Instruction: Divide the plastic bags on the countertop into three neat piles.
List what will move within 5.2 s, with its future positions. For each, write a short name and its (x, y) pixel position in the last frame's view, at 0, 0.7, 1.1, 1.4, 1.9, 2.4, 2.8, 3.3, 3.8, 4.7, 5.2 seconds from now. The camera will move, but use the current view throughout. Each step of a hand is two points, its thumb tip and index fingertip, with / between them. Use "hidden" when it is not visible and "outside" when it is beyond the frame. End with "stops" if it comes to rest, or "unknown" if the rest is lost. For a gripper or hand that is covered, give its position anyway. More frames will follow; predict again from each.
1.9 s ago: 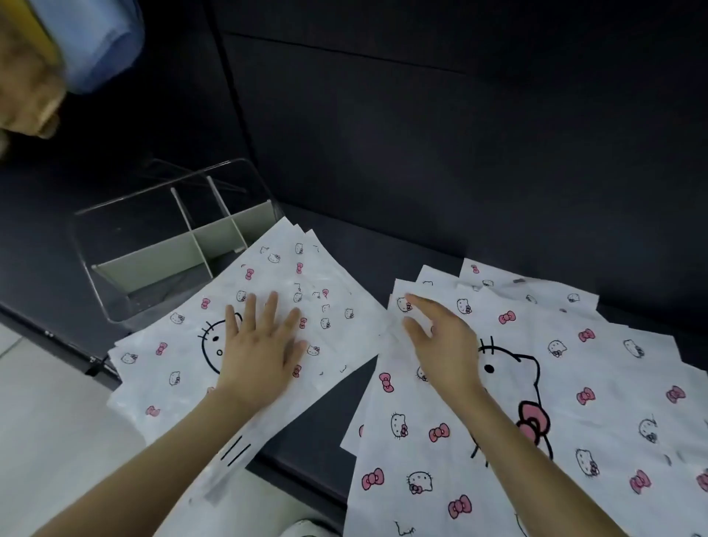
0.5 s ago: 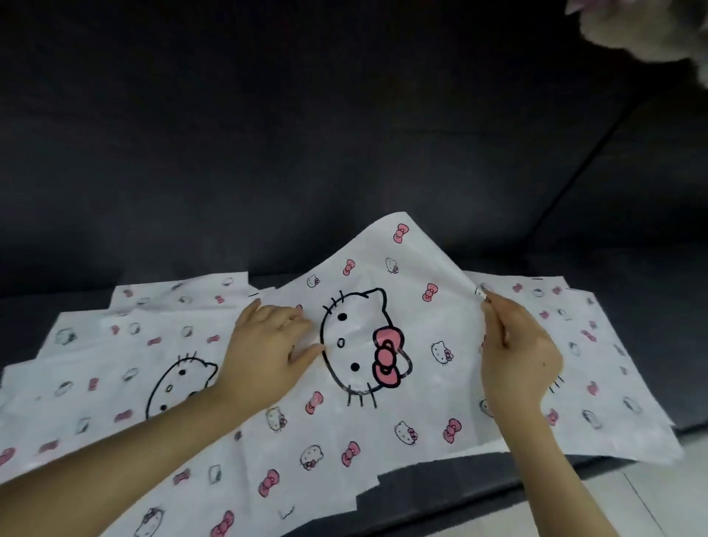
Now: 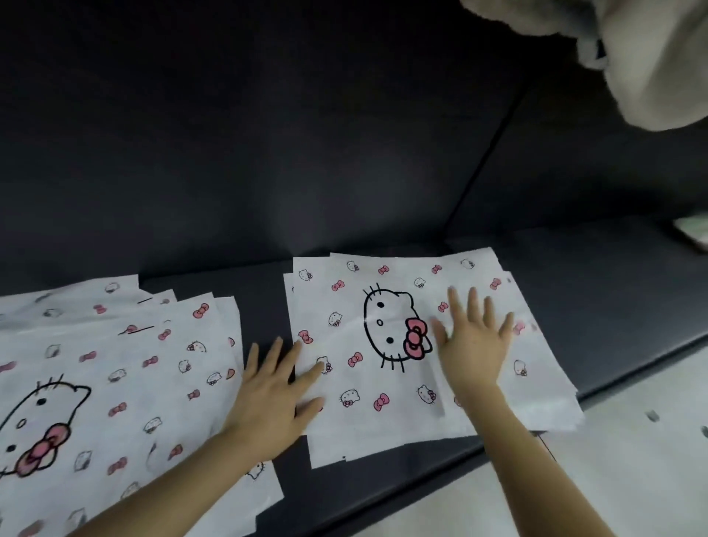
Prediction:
large Hello Kitty plastic bag: (404, 338) (429, 330) stops
small Hello Kitty plastic bag: (50, 421) (50, 421) (15, 442) (4, 449) outside outside hidden hidden hidden hidden hidden
small Hello Kitty plastic bag: hidden hidden hidden hidden hidden (23, 450) (23, 450) (23, 450) (23, 450) outside outside
left hand: (319, 388)/(306, 382) (62, 411)/(54, 407) outside outside outside outside outside outside outside outside outside
right hand: (433, 314)/(452, 295) (170, 402)/(202, 376) (143, 402)/(157, 402) (162, 390)/(143, 376) (132, 375)/(135, 363) outside outside outside (107, 419)/(166, 373) outside outside

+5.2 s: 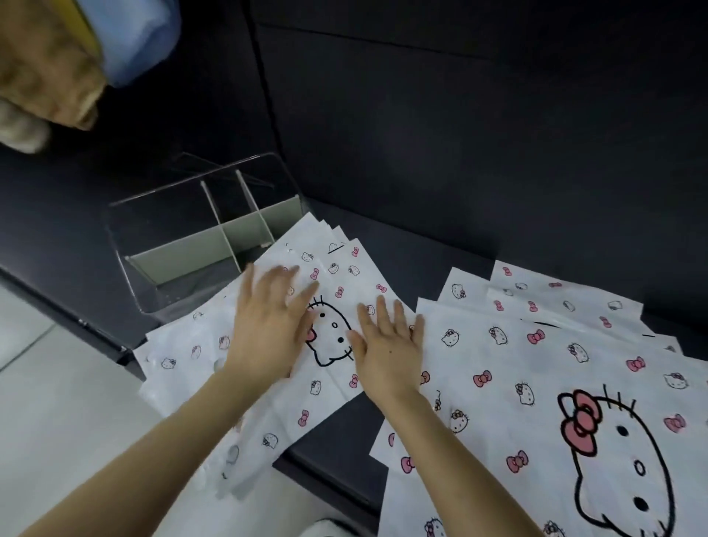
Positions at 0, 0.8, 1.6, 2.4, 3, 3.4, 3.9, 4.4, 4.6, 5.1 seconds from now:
small Hello Kitty plastic bag: (304, 349) (331, 338) stops
large Hello Kitty plastic bag: (586, 454) (586, 454) outside outside outside outside stops
small Hello Kitty plastic bag: hidden hidden hidden (544, 374) (544, 374) (544, 374) (564, 403) (612, 450) (623, 449) (623, 441)
left hand: (308, 304)/(304, 286) (478, 363)/(448, 348) (594, 372)/(578, 357) outside outside (706, 492)/(641, 451) (563, 391)/(522, 365) (536, 374)/(509, 322) (553, 354)/(512, 319) (489, 351)/(491, 335)
right hand: (356, 328)/(359, 298) (668, 450)/(703, 433) outside outside outside outside (655, 476)/(626, 467) outside outside outside

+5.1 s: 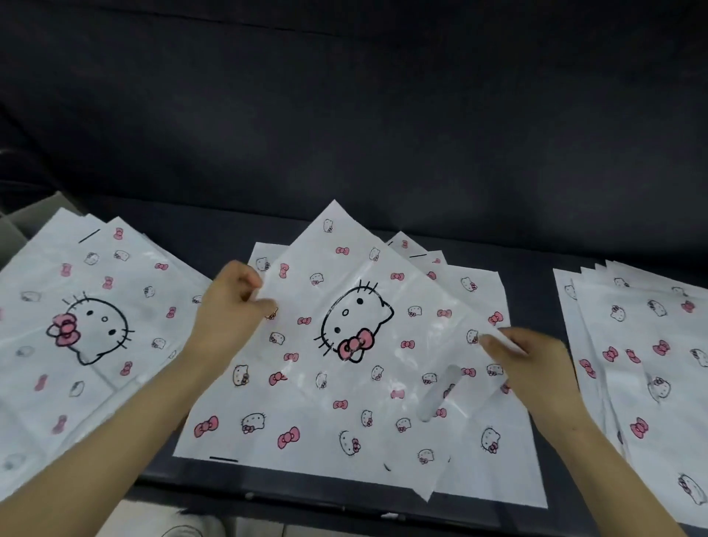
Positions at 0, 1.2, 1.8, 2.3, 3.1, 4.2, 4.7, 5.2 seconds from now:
small Hello Kitty plastic bag: (371, 343) (24, 374) (68, 355) stops
large Hello Kitty plastic bag: (304, 415) (304, 415) (304, 415) (371, 358) outside (587, 359) stops
small Hello Kitty plastic bag: hidden hidden hidden hidden (404, 320) (380, 343) (369, 327) (129, 353)
left hand: (274, 303)/(263, 286) (96, 351)/(113, 335) (268, 321)/(262, 316) (316, 312)/(304, 304) (631, 377)/(603, 304) (313, 305)/(295, 264) (289, 283)/(289, 288) (21, 314)/(28, 310)
right hand: (484, 340)/(492, 363) (202, 264)/(199, 240) (451, 337)/(493, 316) (500, 323)/(488, 322) outside (466, 353)/(460, 361) (467, 341)/(456, 332) (258, 329)/(256, 321)

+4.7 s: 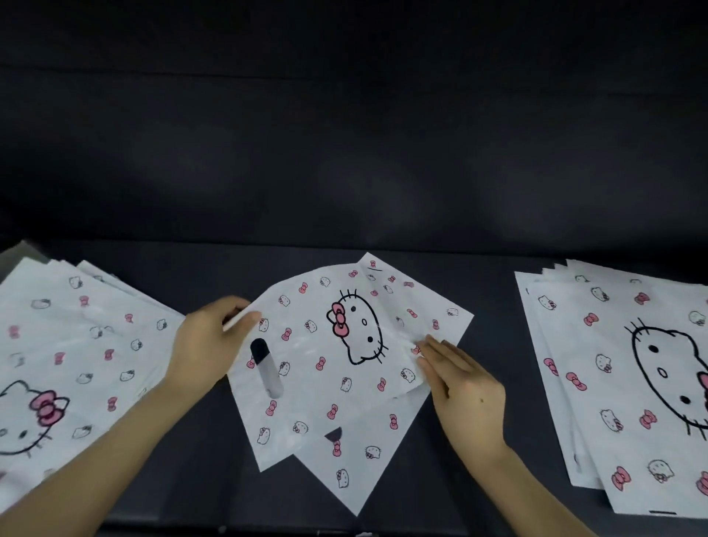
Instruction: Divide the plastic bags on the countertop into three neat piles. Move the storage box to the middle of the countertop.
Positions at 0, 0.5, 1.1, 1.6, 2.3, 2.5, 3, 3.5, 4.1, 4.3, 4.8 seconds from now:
small Hello Kitty plastic bag: (326, 349) (91, 397) outside outside outside outside outside outside hidden hidden hidden
small Hello Kitty plastic bag: (365, 443) (365, 443) (365, 443) (361, 376) (266, 401) (132, 405) (48, 404) (34, 401) (28, 412) (52, 418) (102, 398)
left hand: (255, 310)/(255, 315) outside (110, 390)/(117, 371) (261, 378)/(252, 374) (241, 348)/(229, 309) (120, 325)/(128, 291) (72, 369)/(82, 352) (153, 374)/(162, 356) (64, 403)/(43, 370) (82, 411)/(70, 377) (68, 380)/(69, 377)
right hand: (428, 353)/(421, 343) (226, 359)/(226, 350) (159, 359)/(178, 348) (390, 346)/(407, 333) (327, 347)/(335, 334) (235, 346)/(236, 336) (117, 390)/(138, 377) (268, 372)/(280, 356) (319, 404)/(348, 403) (226, 399)/(261, 375) (141, 407)/(175, 375)

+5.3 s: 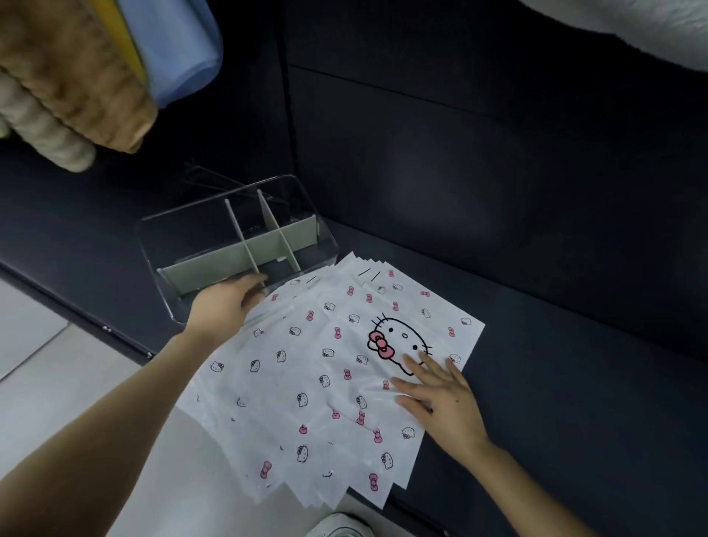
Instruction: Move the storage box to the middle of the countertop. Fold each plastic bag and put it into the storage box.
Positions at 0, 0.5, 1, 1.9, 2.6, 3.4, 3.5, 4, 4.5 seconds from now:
small Hello Kitty plastic bag: (371, 376) (376, 386) (376, 386) (376, 386) (376, 386) (359, 382) (412, 316) (471, 278) outside
clear storage box with green dividers: (238, 252) (223, 253) (413, 300) (544, 326) (518, 325) stops
left hand: (260, 289)/(259, 272) (236, 260)/(242, 252) (413, 334)/(419, 325) (450, 350)/(401, 335) (381, 382)/(358, 387) (347, 324)/(344, 325) (339, 295)/(346, 286) (394, 212)/(380, 171) (681, 377)/(697, 367)
right hand: (396, 385)/(388, 379) (402, 389)/(397, 345) (518, 303)/(506, 316) (637, 402)/(634, 383) (594, 382)/(595, 376) (422, 351)/(416, 351) (443, 305)/(435, 307) (566, 238)/(553, 247) outside

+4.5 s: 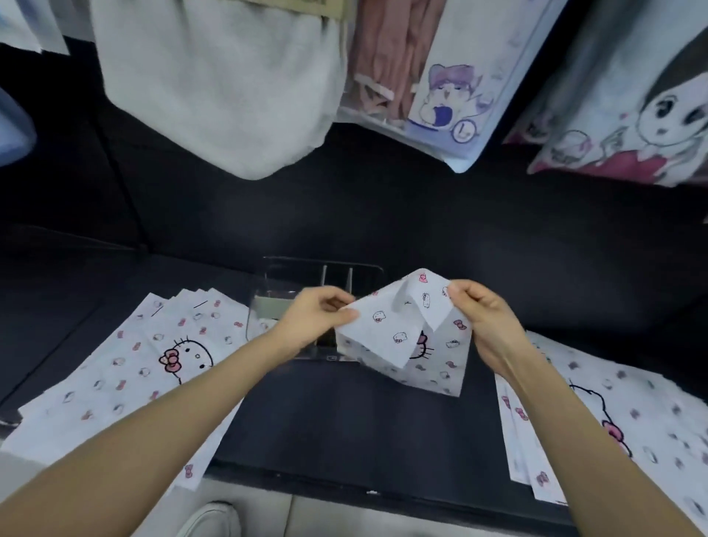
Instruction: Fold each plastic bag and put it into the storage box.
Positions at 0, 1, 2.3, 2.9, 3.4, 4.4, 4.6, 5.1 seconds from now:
small Hello Kitty plastic bag: (409, 332) (401, 422) (413, 441) (415, 442) (416, 441) (418, 441) (422, 429) (424, 420)
left hand: (357, 315)/(359, 307) (347, 416)/(347, 420) (398, 451)/(399, 429) (389, 457)/(391, 435) (392, 477)/(394, 433) (394, 461)/(400, 428) (384, 451)/(383, 434) (383, 404)/(369, 420)
right hand: (444, 288)/(438, 292) (453, 425)/(446, 425) (464, 447)/(477, 464) (460, 437)/(476, 459) (463, 438)/(475, 440) (454, 475)/(454, 479) (462, 456)/(463, 465) (462, 435)/(465, 435)

